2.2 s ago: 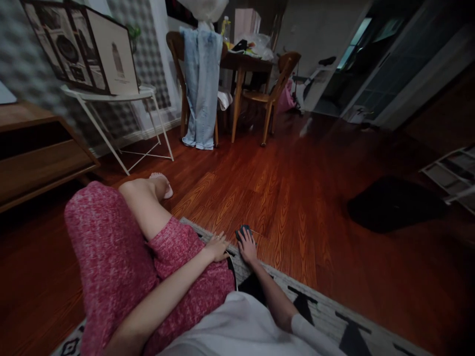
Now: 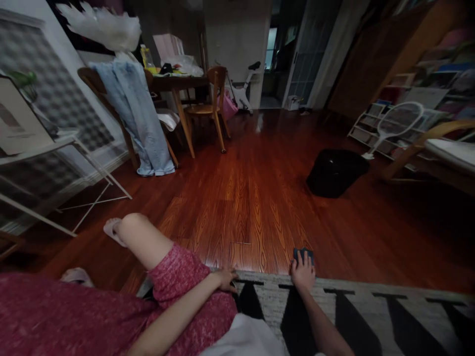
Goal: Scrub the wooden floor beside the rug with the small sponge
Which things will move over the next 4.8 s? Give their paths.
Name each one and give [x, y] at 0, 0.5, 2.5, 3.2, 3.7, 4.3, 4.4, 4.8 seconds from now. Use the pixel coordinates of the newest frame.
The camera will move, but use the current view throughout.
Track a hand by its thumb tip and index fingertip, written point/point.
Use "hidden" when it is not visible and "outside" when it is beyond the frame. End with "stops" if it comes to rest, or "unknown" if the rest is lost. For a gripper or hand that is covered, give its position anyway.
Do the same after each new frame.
small dark teal sponge: [303, 257] [303, 256] [304, 263] [311, 254] [281, 252] [294, 231] [272, 227] [356, 243]
left hand: [237, 296]/[239, 279] [232, 293]/[234, 278] [289, 312]/[287, 308] [259, 279]/[258, 259] [258, 277]/[256, 258] [261, 264]/[259, 244] [262, 263]/[258, 241] [280, 266]/[270, 238]
right hand: [295, 261]/[298, 251] [295, 261]/[299, 251] [302, 287]/[314, 277] [305, 257]/[308, 247] [282, 261]/[277, 250] [289, 235]/[290, 228] [274, 236]/[271, 228] [348, 243]/[350, 239]

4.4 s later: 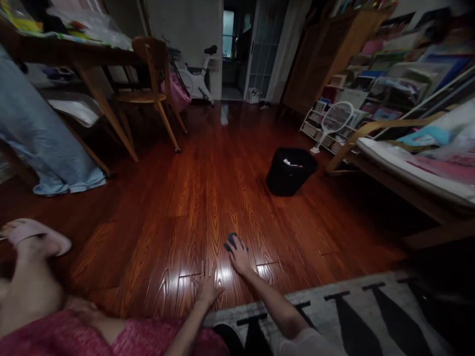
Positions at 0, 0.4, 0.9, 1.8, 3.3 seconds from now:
small dark teal sponge: [232, 241] [309, 242] [276, 210] [317, 256] [244, 257]
left hand: [219, 291]/[215, 263] [240, 288]/[230, 254] [247, 283]/[237, 253] [248, 279]/[234, 250] [201, 305]/[197, 274]
right hand: [234, 252]/[230, 242] [302, 244]/[304, 238] [271, 213]/[274, 209] [307, 255]/[314, 250] [243, 268]/[239, 256]

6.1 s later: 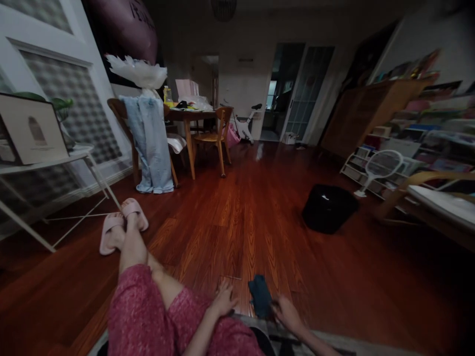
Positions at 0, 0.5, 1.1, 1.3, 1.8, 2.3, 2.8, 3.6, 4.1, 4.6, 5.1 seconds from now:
small dark teal sponge: [260, 296] [269, 275] [260, 276] [274, 271] [327, 299] [322, 291] [248, 287] [242, 286] [310, 297] [267, 280] [266, 283]
left hand: [237, 300]/[234, 287] [235, 302]/[231, 285] [237, 301]/[233, 285] [237, 301]/[233, 286] [238, 305]/[234, 289] [240, 308]/[237, 290] [239, 300]/[235, 280] [234, 298]/[232, 276] stops
right hand: [268, 299]/[266, 294] [272, 294]/[268, 282] [260, 287]/[256, 277] [278, 283]/[273, 272] [319, 305]/[322, 294] [314, 294]/[316, 283] [252, 300]/[244, 288] [245, 298]/[239, 286] [301, 300]/[305, 288] [271, 292]/[265, 281] [264, 293]/[262, 280]

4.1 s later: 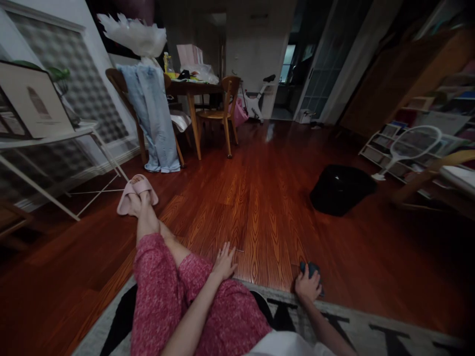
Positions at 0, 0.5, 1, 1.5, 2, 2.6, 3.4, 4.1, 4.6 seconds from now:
small dark teal sponge: [310, 272] [269, 255] [268, 257] [310, 264] [249, 250] [302, 269] [317, 272] [267, 252] [295, 270]
right hand: [300, 274]/[306, 264] [272, 265]/[267, 255] [265, 265]/[264, 254] [300, 267]/[305, 257] [251, 261]/[246, 250] [293, 274]/[297, 264] [310, 276]/[311, 268] [263, 264]/[259, 254] [284, 274]/[290, 265]

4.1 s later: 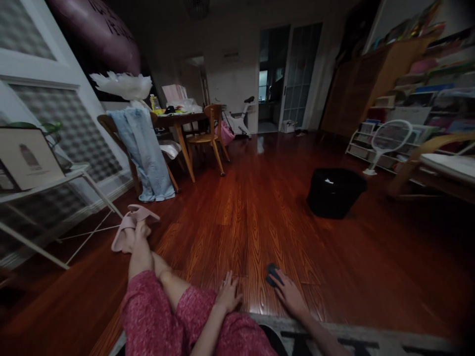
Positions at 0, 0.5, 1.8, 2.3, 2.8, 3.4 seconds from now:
small dark teal sponge: [273, 274] [307, 290] [249, 273] [329, 291] [250, 278] [334, 295]
right hand: [271, 289]/[265, 277] [295, 297]/[300, 285] [252, 286]/[244, 273] [318, 293]/[322, 281] [251, 292]/[244, 279] [321, 298]/[326, 286]

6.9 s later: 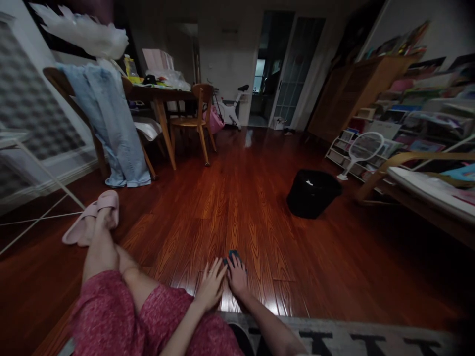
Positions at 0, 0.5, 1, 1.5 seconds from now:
small dark teal sponge: [234, 259] [307, 277] [231, 269] [300, 280]
left hand: [222, 287]/[228, 265] [217, 301]/[219, 277] stops
right hand: [231, 270]/[228, 258] [298, 278]/[301, 267] [230, 283]/[226, 268] [293, 286]/[291, 273]

